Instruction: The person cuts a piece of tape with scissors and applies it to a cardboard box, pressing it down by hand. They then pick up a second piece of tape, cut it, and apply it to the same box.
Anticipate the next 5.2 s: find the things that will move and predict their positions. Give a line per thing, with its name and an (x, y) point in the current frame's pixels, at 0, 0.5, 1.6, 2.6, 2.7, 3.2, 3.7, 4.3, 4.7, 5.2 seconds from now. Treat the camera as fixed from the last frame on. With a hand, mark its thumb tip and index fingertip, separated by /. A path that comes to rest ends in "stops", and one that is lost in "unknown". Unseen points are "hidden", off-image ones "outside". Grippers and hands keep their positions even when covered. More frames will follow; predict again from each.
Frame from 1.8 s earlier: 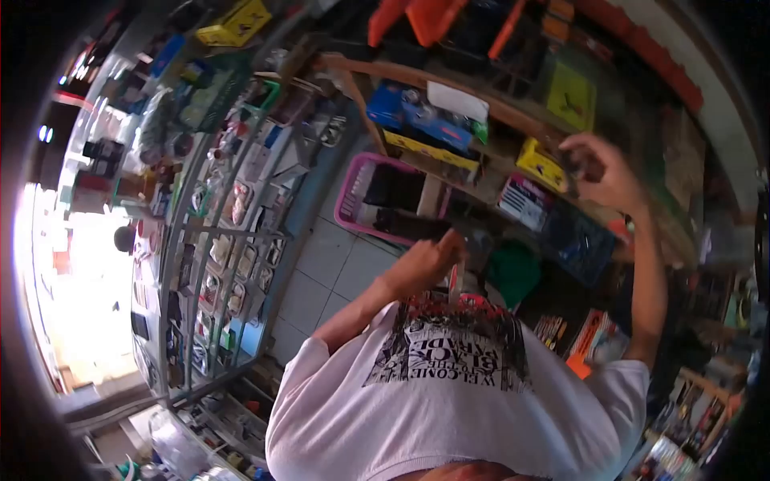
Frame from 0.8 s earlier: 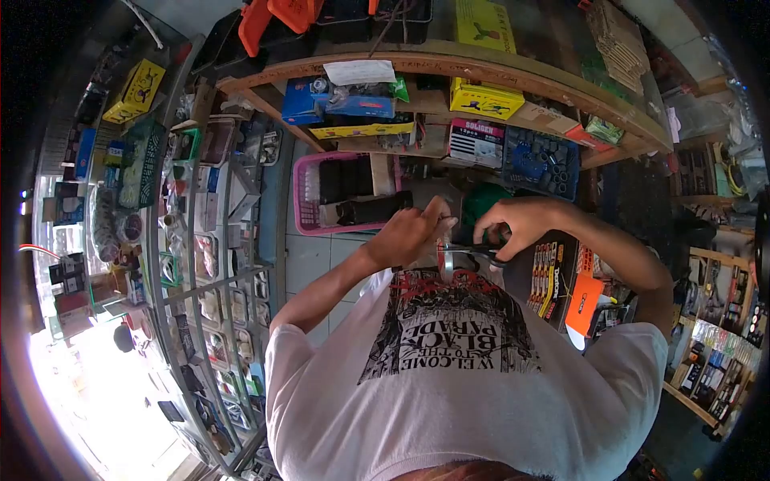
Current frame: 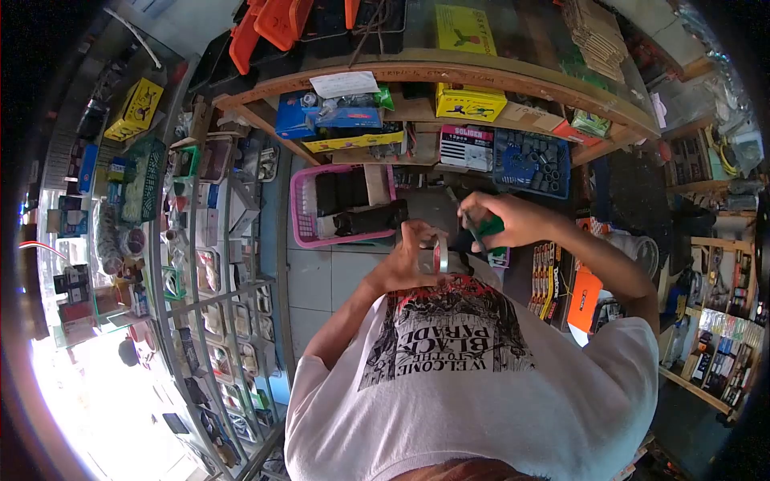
black-handled scissors: (468, 222) (472, 244) hidden (562, 65) stops
roll of clear tape: (440, 255) (449, 255) (449, 190) (452, 183) (460, 185) (447, 193) (453, 211) (455, 206) (446, 201) (434, 200)
left hand: (446, 283)/(424, 225) (452, 279)/(431, 215) (493, 239)/(367, 188) (497, 221)/(432, 163) (494, 226)/(455, 127) (481, 222)/(457, 151) (501, 233)/(427, 252) (510, 237)/(457, 227) (499, 247)/(457, 175) (499, 240)/(394, 240)
right hand: (476, 248)/(462, 214) (467, 271)/(466, 232) (536, 44)/(535, 36) (445, 251)/(477, 184) (450, 253)/(480, 183) (471, 228)/(497, 184) (461, 254)/(491, 231) (467, 254)/(493, 237) (458, 258)/(481, 234) (467, 264)/(474, 227)

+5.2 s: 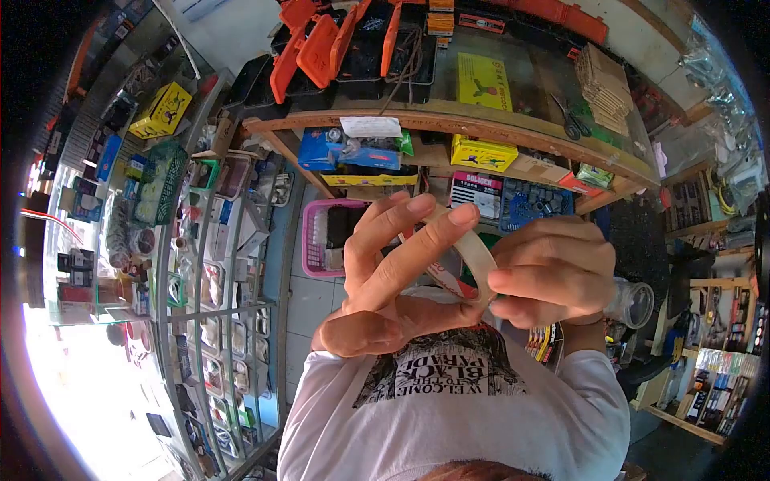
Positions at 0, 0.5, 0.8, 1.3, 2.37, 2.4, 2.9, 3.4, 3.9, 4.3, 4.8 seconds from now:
roll of clear tape: (457, 254) (457, 247) (460, 226) (534, 192) (719, 308) (719, 309) (710, 304) (683, 282) (682, 294) (697, 313) (677, 223)
left hand: (504, 287)/(429, 284) (500, 280)/(445, 249) (506, 263)/(410, 235) (537, 231)/(462, 181) (658, 322)/(656, 296) (658, 322)/(655, 297) (653, 307)/(649, 285) (638, 292)/(621, 271) (637, 304)/(601, 281) (641, 334)/(606, 285) (616, 279)/(586, 206)
right hand: (478, 305)/(488, 277) (496, 281)/(494, 268) (497, 222)/(510, 202) (560, 196)/(579, 181) (676, 321)/(689, 290) (676, 322)/(689, 293) (666, 275)/(686, 268) (639, 284)/(657, 283) (622, 333)/(644, 337) (633, 338)/(656, 306) (626, 251)/(636, 236)

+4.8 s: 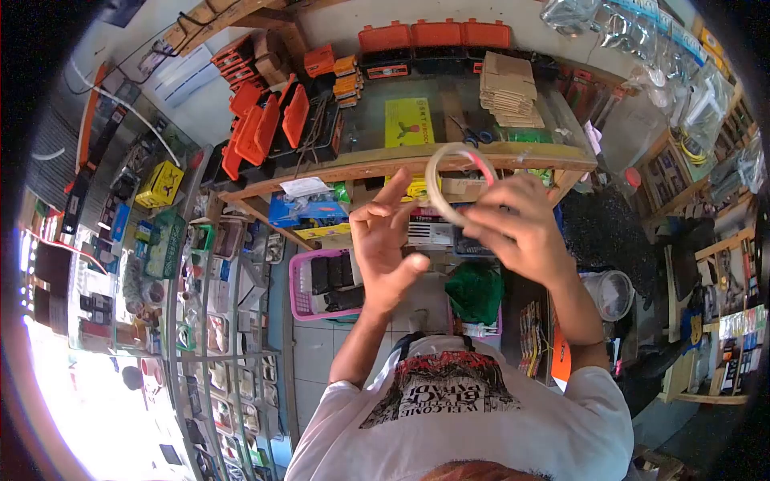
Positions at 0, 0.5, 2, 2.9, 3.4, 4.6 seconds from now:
roll of clear tape: (461, 184) (471, 134) stops
small brown cardboard box: (508, 73) (508, 73) (515, 100) (457, 275) (433, 276) (407, 276)
left hand: (430, 259)/(386, 206) (393, 212)/(388, 196) (366, 231)/(346, 208) (417, 305)/(380, 258) (431, 324)/(366, 298) (402, 301)/(344, 275)
right hand: (473, 234)/(470, 216) (478, 151)/(476, 142) (563, 107)/(559, 107) (488, 303)/(479, 273) (467, 283)/(464, 262) (425, 309)/(415, 270)

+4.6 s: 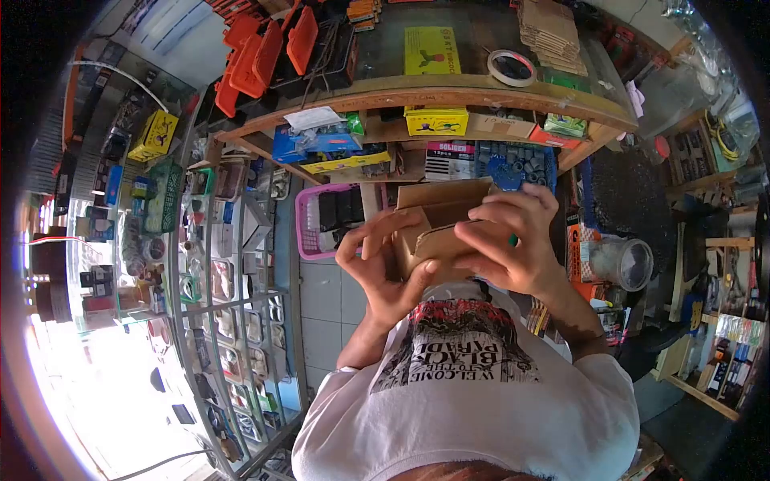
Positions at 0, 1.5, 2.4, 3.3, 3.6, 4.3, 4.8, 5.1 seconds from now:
small brown cardboard box: (443, 228) (446, 285) (442, 294) (445, 290) (448, 291) stops
left hand: (437, 261)/(366, 227) (430, 299)/(395, 262) (434, 310)/(396, 270) (419, 309)/(398, 272) (413, 309)/(403, 276) (416, 297)/(400, 281) (419, 298)/(399, 285) (422, 301)/(400, 286)
right hand: (461, 269)/(457, 225) (455, 297)/(446, 292) (443, 310)/(442, 298) (431, 307)/(428, 298) (426, 309)/(430, 304) (451, 310)/(452, 303) (479, 298)/(473, 291) (481, 303)/(483, 289)

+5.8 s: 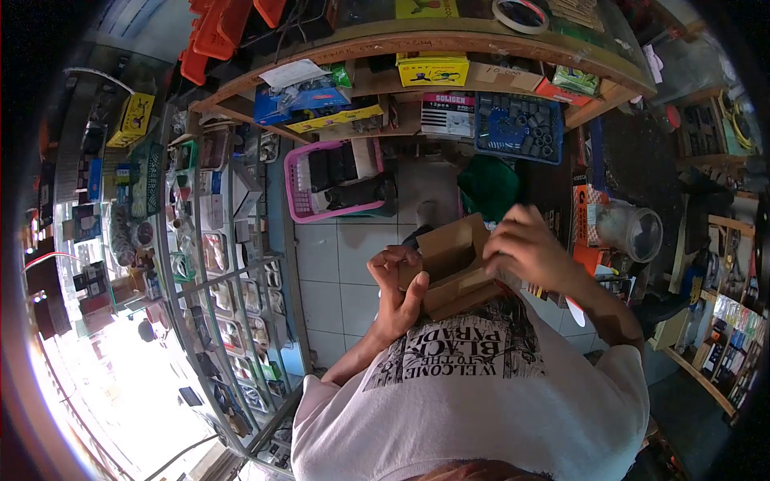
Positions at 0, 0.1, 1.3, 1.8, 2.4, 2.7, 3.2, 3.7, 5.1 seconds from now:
small brown cardboard box: (455, 266) (460, 268) (460, 277) (458, 294) (462, 299) (473, 298) (471, 291) (448, 292) (460, 285)
left hand: (425, 276)/(399, 259) (426, 276)/(401, 258) (415, 273)/(393, 253) (431, 293)/(395, 261) (442, 290)/(417, 260) (469, 293)/(423, 248) (461, 309)/(387, 258) (442, 316)/(342, 308) (455, 307)/(361, 290)
right hand: (490, 267)/(487, 255) (484, 256)/(477, 247) (481, 232)/(488, 234) (484, 273)/(493, 265) (461, 279)/(451, 268) (448, 273)/(440, 257) (438, 268)/(442, 250) (472, 276)/(471, 255) (434, 270)/(436, 249)

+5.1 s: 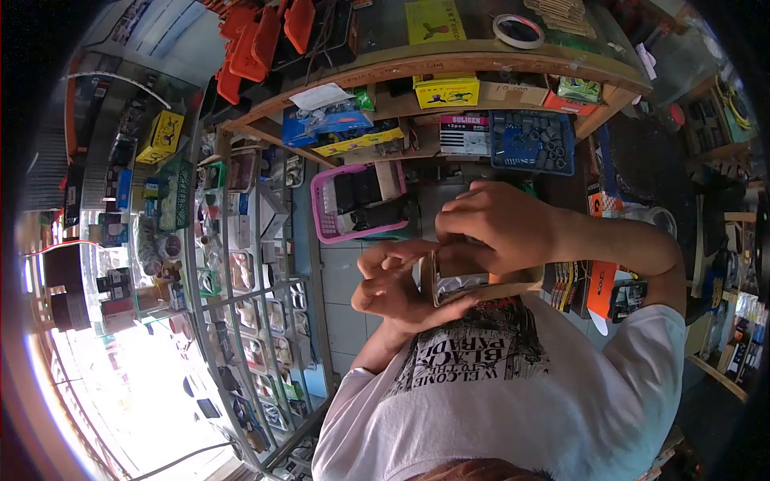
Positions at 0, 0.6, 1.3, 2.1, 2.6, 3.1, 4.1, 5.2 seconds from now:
small brown cardboard box: (479, 272) (479, 262) (479, 266) (477, 259) (473, 255) (480, 261) (488, 274) (485, 324)
left hand: (475, 295)/(388, 275) (474, 288)/(378, 248) (454, 251)/(414, 227) (452, 262)/(422, 236) (451, 268)/(415, 246) (449, 256)/(415, 237) (468, 277)/(435, 247) (479, 331)/(478, 299)
right hand: (455, 261)/(456, 241) (476, 249)/(454, 219) (506, 239)/(495, 229) (499, 243)/(488, 227) (502, 262)/(502, 247) (504, 244)/(498, 229) (465, 246)/(451, 219) (503, 301)/(490, 248)

